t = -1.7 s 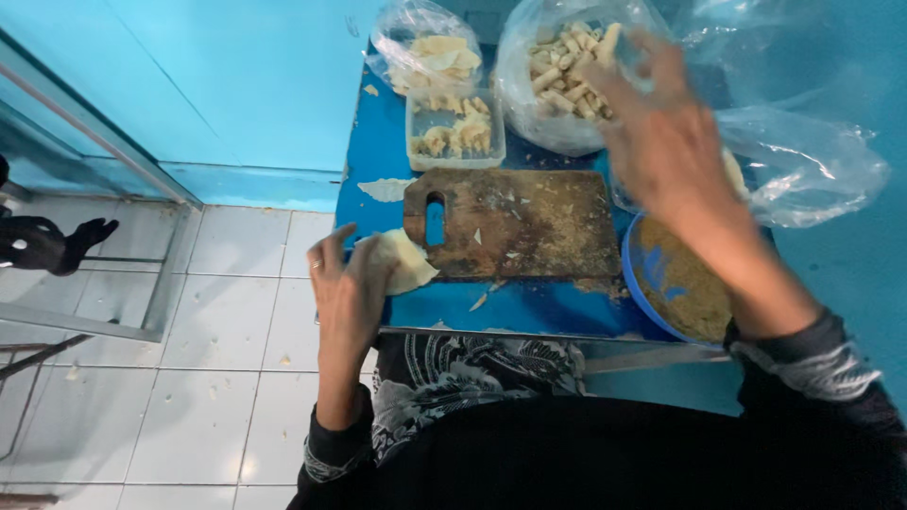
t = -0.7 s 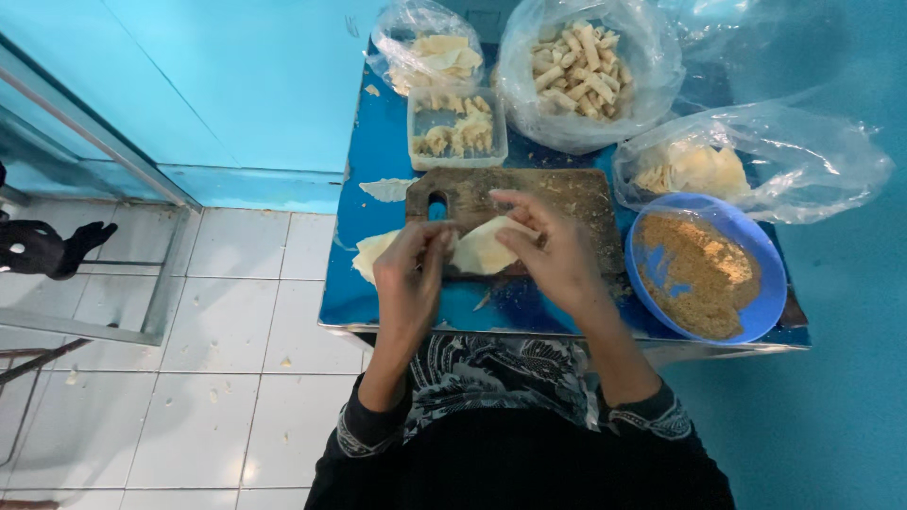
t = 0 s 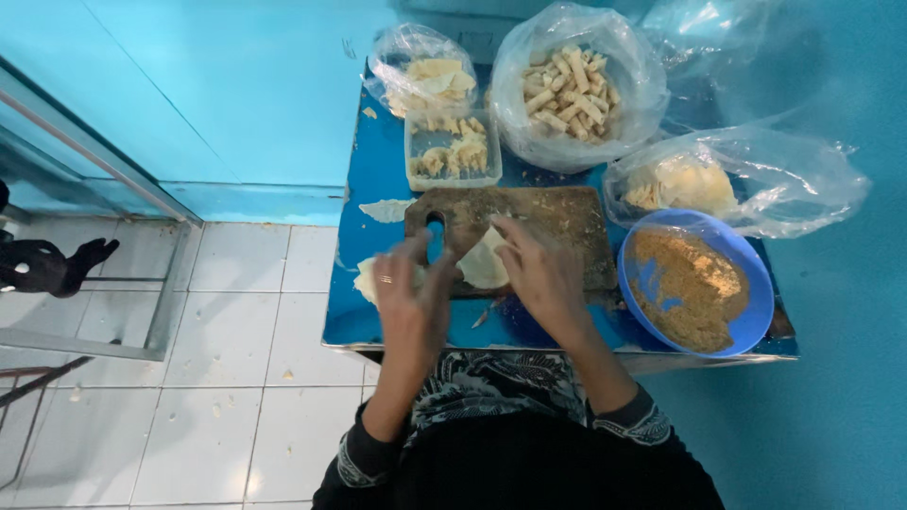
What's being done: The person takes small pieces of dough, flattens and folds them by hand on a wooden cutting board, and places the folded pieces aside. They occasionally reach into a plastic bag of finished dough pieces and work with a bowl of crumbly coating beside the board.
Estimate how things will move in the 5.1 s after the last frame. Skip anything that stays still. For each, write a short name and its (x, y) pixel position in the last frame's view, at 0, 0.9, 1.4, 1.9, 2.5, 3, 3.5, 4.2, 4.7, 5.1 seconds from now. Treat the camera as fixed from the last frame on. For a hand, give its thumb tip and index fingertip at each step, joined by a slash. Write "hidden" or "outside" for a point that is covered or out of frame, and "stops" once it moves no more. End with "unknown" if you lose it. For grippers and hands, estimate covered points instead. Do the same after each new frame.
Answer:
left hand: (449, 273)/(446, 254) (497, 302)/(478, 278) (495, 303)/(475, 283) (487, 305)/(470, 279) (448, 301)/(441, 291) (451, 294)/(436, 277) (455, 282)/(450, 282) (458, 279)/(457, 270) (458, 278)/(456, 268) (465, 276)/(460, 264)
right hand: (499, 250)/(497, 219) (465, 191)/(474, 184) (489, 214)/(489, 202) (514, 274)/(495, 248) (646, 319)/(636, 264) (654, 320)/(654, 289) (481, 273)/(482, 246) (687, 335)/(697, 311) (505, 275)/(506, 260) (556, 256)/(556, 232)

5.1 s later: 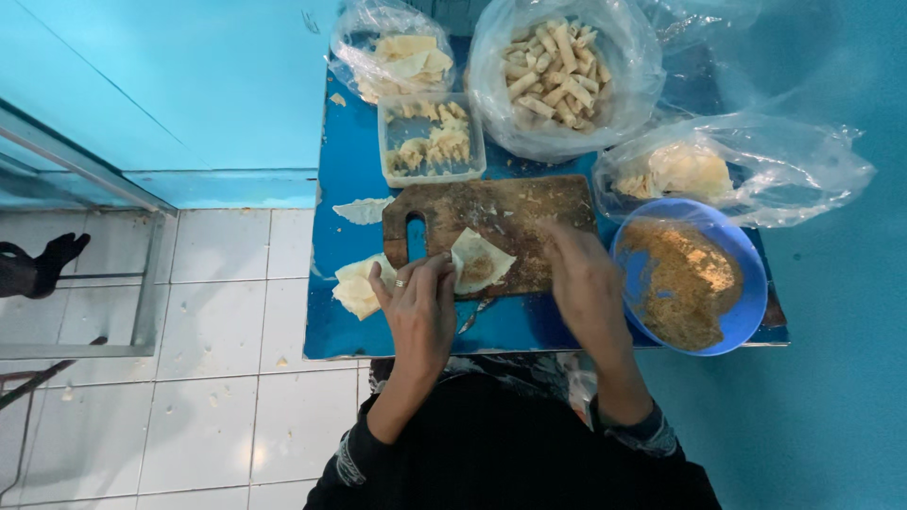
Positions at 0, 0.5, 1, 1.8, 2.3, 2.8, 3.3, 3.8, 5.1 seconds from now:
square dough wrapper: (479, 262) (479, 259) (469, 256) (468, 248) (468, 255) (469, 255) (468, 252) (472, 235) hidden
left hand: (451, 272)/(445, 261) (466, 266)/(458, 252) (462, 291)/(459, 273) (467, 275)/(458, 266) (458, 270)/(449, 269) (457, 266)/(450, 261) (457, 263)/(453, 260) (438, 225)/(430, 206) (376, 264)/(370, 261)
right hand: (545, 247)/(544, 223) (503, 261)/(507, 232) (483, 273)/(482, 254) (486, 270)/(479, 256) (478, 275)/(488, 263) (484, 264)/(491, 256) (482, 262)/(483, 254) (477, 223)/(473, 206) (419, 277)/(408, 213)

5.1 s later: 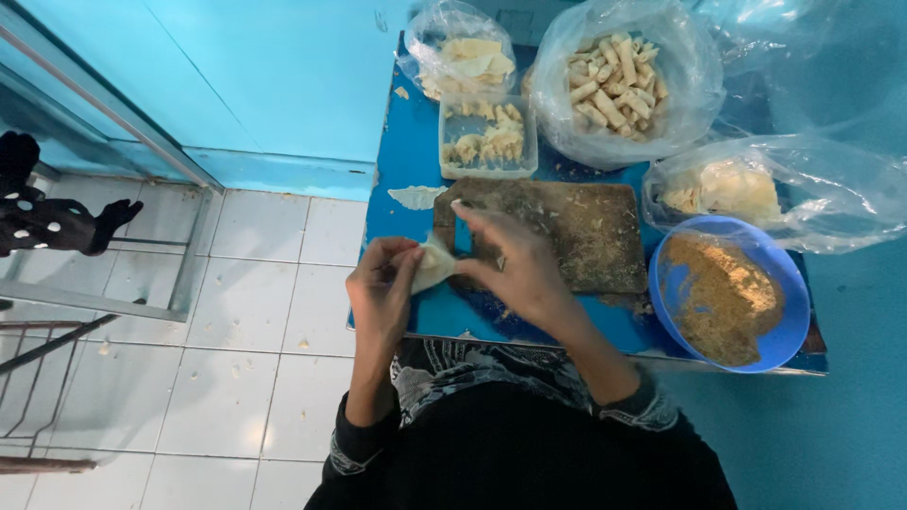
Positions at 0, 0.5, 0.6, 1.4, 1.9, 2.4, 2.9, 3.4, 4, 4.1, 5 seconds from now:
stack of pale dough wrappers: (422, 272) (422, 272) (422, 272) (387, 264) (402, 260) (414, 259) stops
triangular dough wrapper: (434, 262) (467, 256) (475, 255) (419, 268) (434, 267) (508, 260) (493, 265) (490, 263) (490, 235) (481, 238) (503, 229)
torn dough wrapper: hidden hidden hidden hidden hidden hidden (439, 274) (432, 269) (471, 274) (475, 279) (504, 278)
left hand: (420, 252)/(413, 248) (444, 256)/(448, 234) (448, 269)/(442, 229) (371, 259)/(364, 234) (383, 250)/(379, 224) (486, 268)/(489, 247) (438, 264)/(438, 245) (424, 256)/(420, 252) (458, 254)/(457, 243) (463, 258)/(463, 248) (485, 272)/(490, 247)
right hand: (461, 268)/(459, 204) (469, 276)/(470, 239) (492, 242)/(482, 227) (457, 290)/(450, 265) (462, 283)/(452, 261) (518, 249)/(517, 212) (504, 255)/(503, 230) (507, 242)/(497, 227) (503, 221)/(490, 201) (498, 256)/(484, 221) (521, 269)/(522, 216)

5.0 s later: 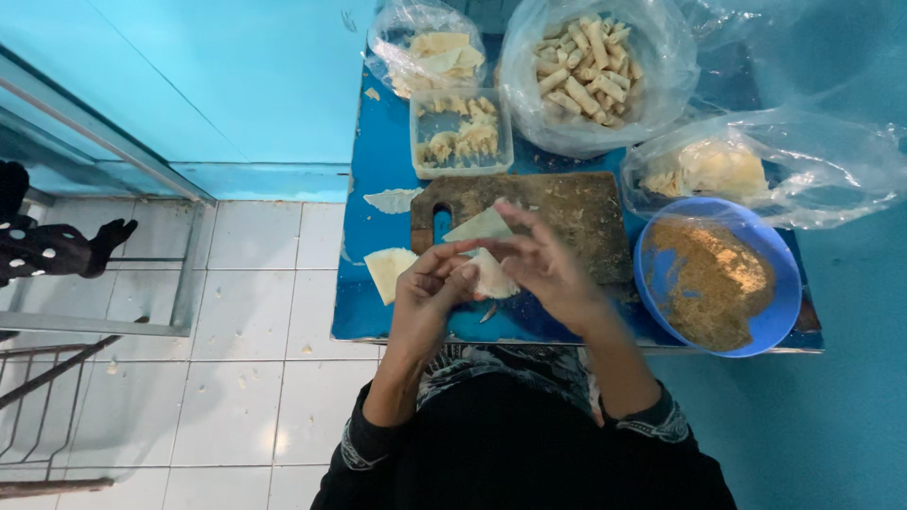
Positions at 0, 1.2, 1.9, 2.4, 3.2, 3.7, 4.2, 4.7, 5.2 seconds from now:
torn dough wrapper: (489, 275) (495, 256) (494, 257) (494, 258) (480, 263) (482, 263) (469, 254) (488, 260) (485, 258)
left hand: (470, 271)/(473, 244) (474, 274)/(478, 248) (472, 273)/(477, 256) (461, 281)/(472, 259) (445, 280)/(457, 252) (443, 275)/(432, 267) (450, 270)/(444, 267) (465, 268)/(462, 249) (472, 267)/(469, 260)
right hand: (505, 265)/(503, 211) (467, 179)/(460, 150) (512, 247)/(492, 226) (518, 234)/(493, 199) (685, 321)/(705, 264) (681, 308)/(696, 278) (470, 270)/(471, 244) (508, 266)/(512, 237) (505, 266)/(510, 235)

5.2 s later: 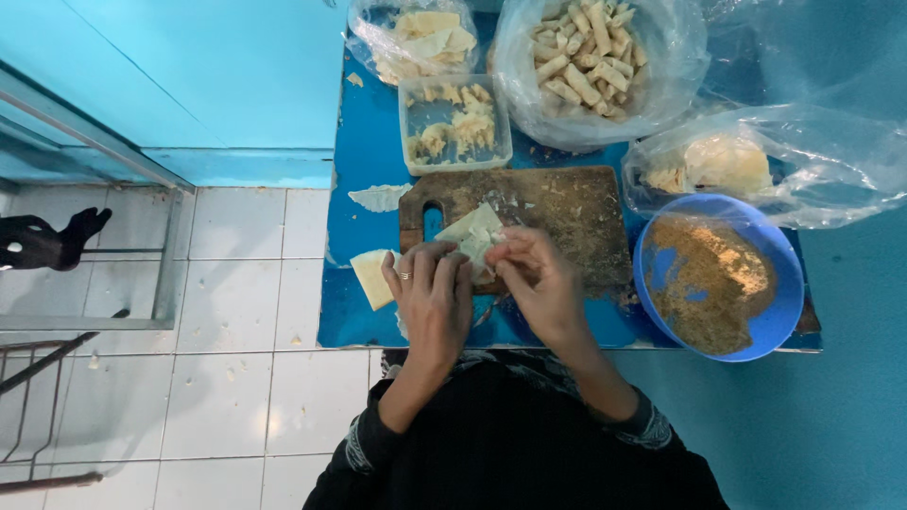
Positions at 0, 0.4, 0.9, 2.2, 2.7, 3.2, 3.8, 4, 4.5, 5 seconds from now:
torn dough wrapper: (478, 255) (469, 252) (470, 250) (480, 254) (478, 252) (476, 245) (476, 243) (480, 238) (486, 226) (483, 218)
left hand: (464, 265)/(461, 258) (461, 289)/(461, 274) (475, 288)/(460, 273) (455, 286)/(462, 268) (455, 284)/(463, 265) (468, 261)/(458, 260) (464, 256)/(461, 250) (463, 254)/(462, 248) (461, 251)/(466, 242) (465, 252)/(442, 220)
right hand: (499, 263)/(504, 231) (482, 267)/(478, 252) (483, 278)/(481, 253) (511, 269)/(523, 230) (493, 264)/(501, 239) (482, 268)/(485, 254) (486, 260)/(489, 249) (486, 248)/(494, 239) (485, 239)/(490, 233) (481, 193)/(491, 185)

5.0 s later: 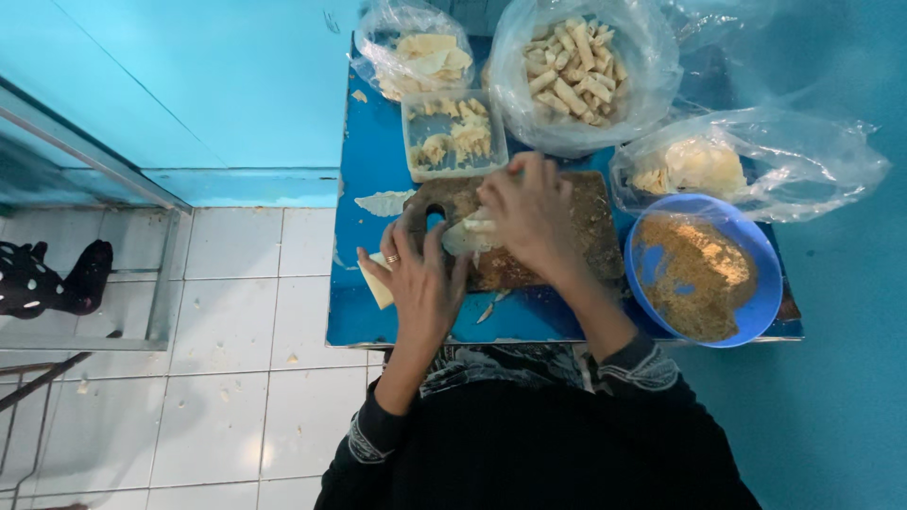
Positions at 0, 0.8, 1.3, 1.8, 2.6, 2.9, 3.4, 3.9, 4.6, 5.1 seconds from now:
triangular dough wrapper: (465, 239) (490, 230) (515, 237) (484, 256) (478, 255) (478, 251) (473, 247) (473, 245) (475, 249) (477, 257)
left hand: (464, 257)/(442, 226) (466, 239)/(456, 239) (486, 233)/(485, 209) (452, 269)/(452, 243) (462, 267)/(460, 252) (466, 270)/(461, 257) (470, 273)/(466, 270) (464, 279)/(465, 264) (469, 264)/(458, 262) (466, 278)/(462, 270)
right hand: (478, 200)/(488, 193) (631, 160)/(647, 106) (662, 319)/(653, 279) (653, 282)/(663, 263) (501, 271)/(509, 256) (494, 267)/(501, 250) (486, 267)/(486, 253) (482, 297)/(483, 266) (480, 271)/(486, 265) (481, 284)/(485, 271)

